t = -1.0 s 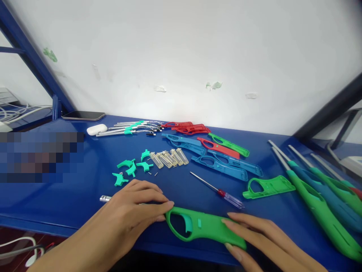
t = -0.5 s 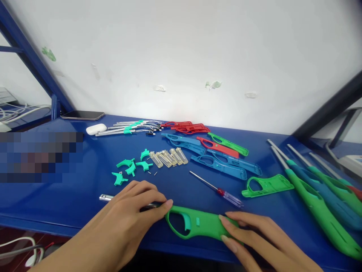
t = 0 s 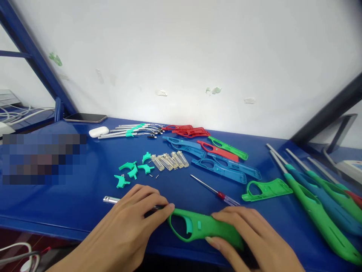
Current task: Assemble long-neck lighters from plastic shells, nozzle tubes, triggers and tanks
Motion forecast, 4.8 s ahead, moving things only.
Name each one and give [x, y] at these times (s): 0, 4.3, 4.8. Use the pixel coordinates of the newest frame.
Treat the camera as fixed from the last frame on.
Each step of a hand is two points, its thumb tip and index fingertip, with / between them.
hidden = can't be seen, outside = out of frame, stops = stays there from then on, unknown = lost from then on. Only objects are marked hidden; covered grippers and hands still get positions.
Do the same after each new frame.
green long-neck lighter with metal nozzle: [195, 225] [185, 229] [185, 236]
left hand: [148, 214]/[181, 211] [137, 219]/[166, 214] [157, 234]/[172, 223]

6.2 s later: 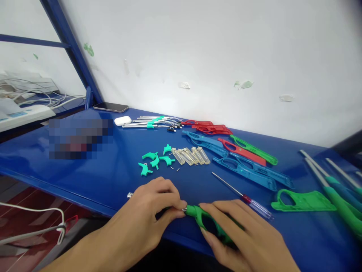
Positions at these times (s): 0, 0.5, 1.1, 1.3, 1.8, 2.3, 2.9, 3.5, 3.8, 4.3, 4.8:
left hand: [181, 205]/[186, 216] [179, 205]/[185, 219] [177, 205]/[183, 221] [173, 206]/[185, 222] [179, 205]/[188, 215] [180, 205]/[196, 211] [162, 206]/[197, 219] [184, 210]/[199, 217] [185, 209]/[193, 217] [192, 219]/[191, 219] [195, 223]/[192, 220]
right hand: [208, 224]/[200, 209] [216, 223]/[201, 208] [213, 219]/[203, 208] [213, 219]/[202, 207] [215, 222]/[198, 209] [212, 221]/[199, 209] [213, 220]/[202, 205] [215, 222]/[205, 204] [216, 221]/[204, 204] [216, 220]/[205, 206] [214, 218]/[206, 209]

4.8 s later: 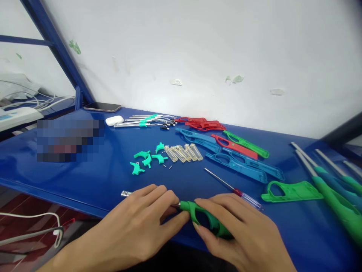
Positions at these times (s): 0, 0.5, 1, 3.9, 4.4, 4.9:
green long-neck lighter with metal nozzle: [203, 215] [202, 215] [202, 216] [210, 217] [212, 209] [194, 213]
left hand: [183, 219]/[183, 216] [166, 205]/[188, 204] [170, 209]/[187, 205] [168, 200]/[193, 201] [182, 210]/[199, 186] [169, 196]/[186, 199]

